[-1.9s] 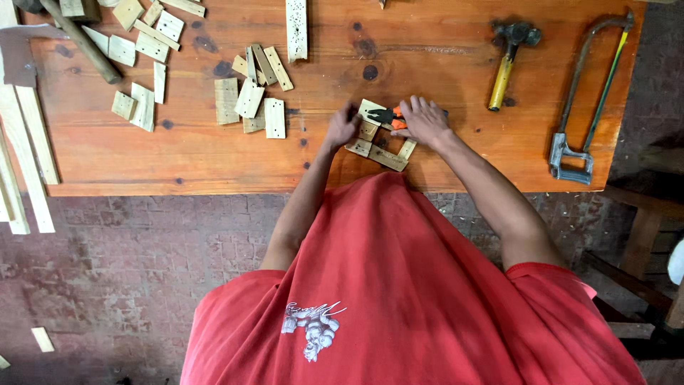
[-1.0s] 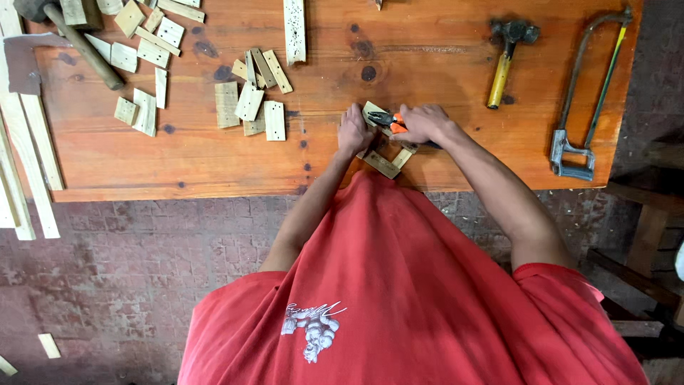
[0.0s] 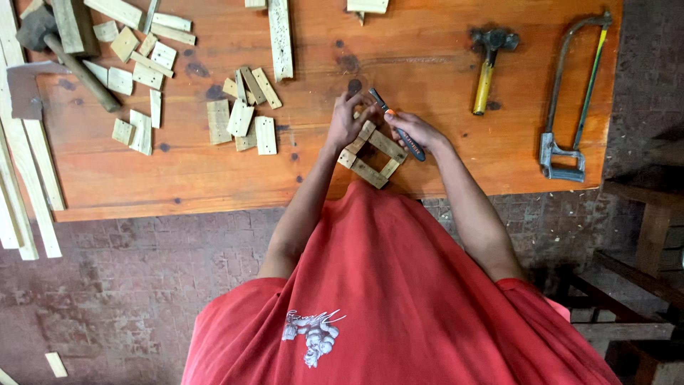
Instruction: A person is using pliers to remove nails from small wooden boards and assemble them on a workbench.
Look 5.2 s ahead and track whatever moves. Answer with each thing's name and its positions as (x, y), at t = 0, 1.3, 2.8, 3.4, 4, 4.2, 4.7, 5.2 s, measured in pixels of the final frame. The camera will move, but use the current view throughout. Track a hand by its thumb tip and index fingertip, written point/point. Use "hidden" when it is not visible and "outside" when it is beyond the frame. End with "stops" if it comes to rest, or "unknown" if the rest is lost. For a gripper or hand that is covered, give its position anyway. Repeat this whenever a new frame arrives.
orange and black pliers: (394, 121) (447, 81) (382, 108) (321, 136) (364, 139) (382, 148) (375, 151) (367, 148)
small pale wooden board with holes: hidden hidden (345, 117) (257, 158) (247, 151) stops
small wooden board with nails: (347, 158) (347, 158) (347, 158) (347, 158) (347, 158) (347, 158) (344, 149) (341, 144)
left hand: (375, 108)/(370, 106) outside (338, 123)/(336, 115) (259, 168)/(251, 167) (253, 159)/(239, 156) (290, 150)/(289, 148) (354, 155)/(339, 139) (350, 148)/(336, 133)
right hand: (383, 115)/(390, 126) (435, 95)/(435, 82) (369, 128)/(370, 112) (317, 155)/(313, 141) (356, 158)/(356, 144) (376, 164)/(376, 152) (382, 169)/(385, 147) (372, 167)/(375, 143)

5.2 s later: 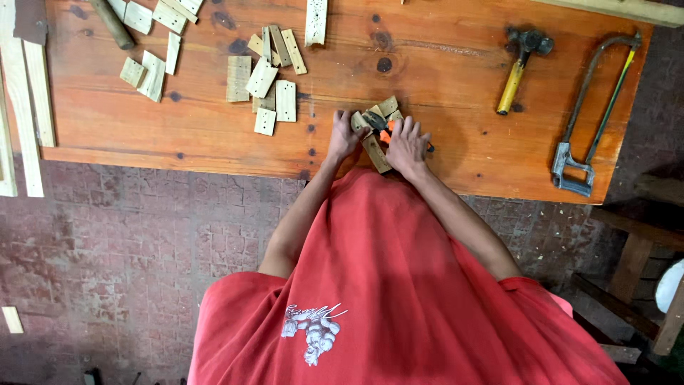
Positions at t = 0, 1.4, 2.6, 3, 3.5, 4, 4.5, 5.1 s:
orange and black pliers: (389, 130) (385, 122) (387, 122) (387, 122) (396, 113) (394, 121) (410, 122) (490, 72)
left hand: (369, 130)/(357, 113) (378, 126)/(360, 110) (377, 128)/(366, 112) (378, 127)/(362, 112) (378, 128)/(360, 112) (381, 103)/(379, 102) (381, 99)/(374, 102) (444, 31)/(440, 40)
right hand: (390, 151)/(398, 127) (390, 137)/(396, 114) (385, 137)/(398, 118) (386, 136)/(398, 121) (387, 128)/(393, 121) (386, 135)/(389, 126) (397, 135)/(398, 125) (476, 82)/(478, 70)

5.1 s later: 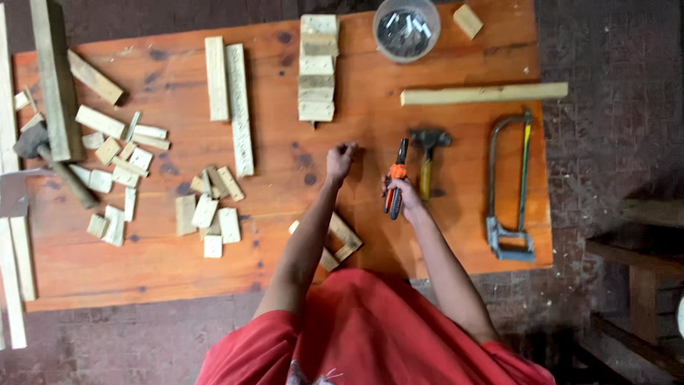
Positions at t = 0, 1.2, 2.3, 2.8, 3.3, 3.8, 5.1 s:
orange and black pliers: (398, 174) (388, 190) (312, 248) (307, 245) stops
left hand: (355, 143)/(355, 149) (357, 140)/(359, 146) (308, 245)/(295, 222) stops
right hand: (386, 185)/(388, 173) (371, 199)/(373, 198) (305, 263)/(321, 244) (310, 260)/(316, 239) stops

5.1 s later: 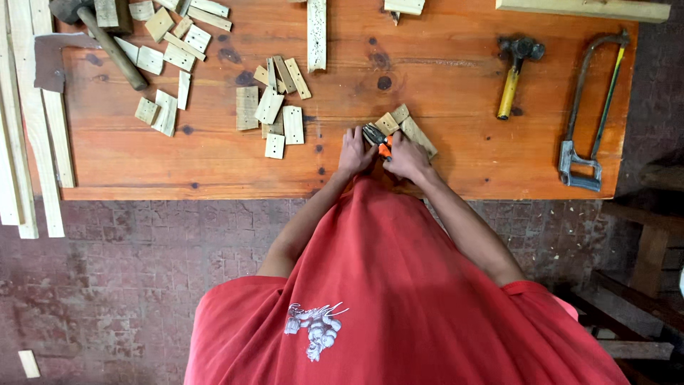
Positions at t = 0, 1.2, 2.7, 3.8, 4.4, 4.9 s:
small wooden board with nails: (370, 134) hidden (373, 130) (363, 121) (370, 114) (365, 114)
left hand: (377, 149)/(365, 130) (376, 150)/(366, 132) (379, 140)/(368, 123) (365, 110)/(385, 122) (383, 130)/(376, 108) (364, 113)/(374, 142)
right hand: (384, 162)/(396, 142) (373, 163)/(392, 148) (385, 157)/(398, 138) (369, 158)/(372, 150) (371, 151)/(375, 146) (367, 158)/(374, 149)

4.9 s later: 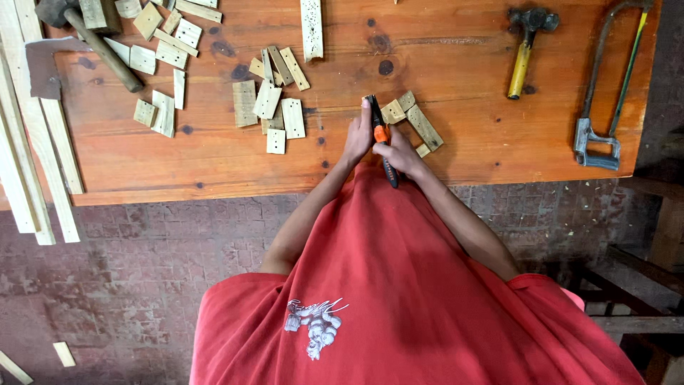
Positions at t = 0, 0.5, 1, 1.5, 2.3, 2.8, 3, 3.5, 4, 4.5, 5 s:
orange and black pliers: (381, 136) (384, 134) (408, 160) (411, 159) (412, 156) (407, 149) (406, 154) (406, 159) (405, 153) (476, 130) (432, 146)
small wooden board with nails: (368, 105) (367, 106) (387, 138) (387, 136) (388, 136) (385, 129) (384, 130) (382, 135) (386, 124) (333, 125) (395, 138)
left hand: (368, 102)/(379, 131) (369, 103)/(382, 133) (381, 133)/(373, 144) (389, 140)/(385, 150) (391, 138)/(389, 151) (404, 135)/(397, 116) (402, 136)/(405, 127) (394, 144)/(401, 137) (405, 132)/(393, 131) (336, 118)/(345, 120) (397, 142)/(396, 129)
right hand: (373, 150)/(379, 139) (376, 150)/(379, 141) (397, 171)/(417, 158) (401, 170)/(420, 155) (405, 166)/(422, 154) (397, 160)/(404, 142) (400, 167)/(402, 162) (401, 174)/(398, 164) (397, 164)/(410, 148) (459, 140)/(463, 139) (417, 157)/(422, 151)

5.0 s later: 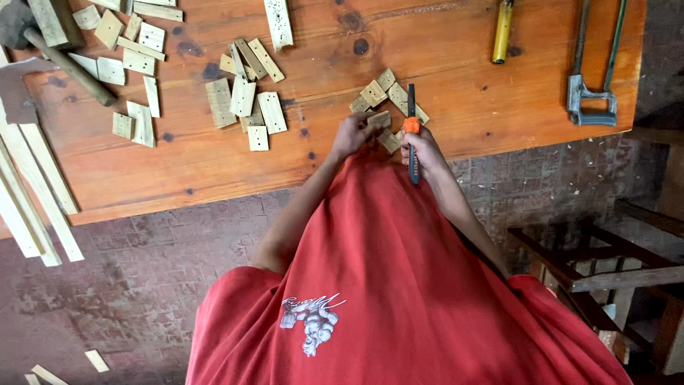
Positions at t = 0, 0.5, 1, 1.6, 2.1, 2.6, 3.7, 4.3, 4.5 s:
orange and black pliers: (411, 128) (415, 120) (446, 84) (486, 33) (483, 42) (421, 82) (393, 118) (392, 112) (393, 109)
small wooden board with nails: (378, 121) (379, 107) hidden hidden hidden (381, 112) (370, 105) (371, 101) (373, 101)
left hand: (379, 126)/(378, 113) (389, 103)/(390, 96) (419, 46)/(419, 47) outside outside (367, 73)/(366, 72) (361, 94)/(365, 86) (365, 86)/(373, 84) (365, 79)/(371, 79)
right hand: (398, 141)/(402, 134) (405, 134)/(406, 126) (443, 100)/(445, 93) (478, 48)/(473, 37) (477, 55)/(470, 45) (412, 98)/(409, 88) (392, 135)/(393, 108) (394, 130)/(399, 106) (393, 126)/(400, 105)

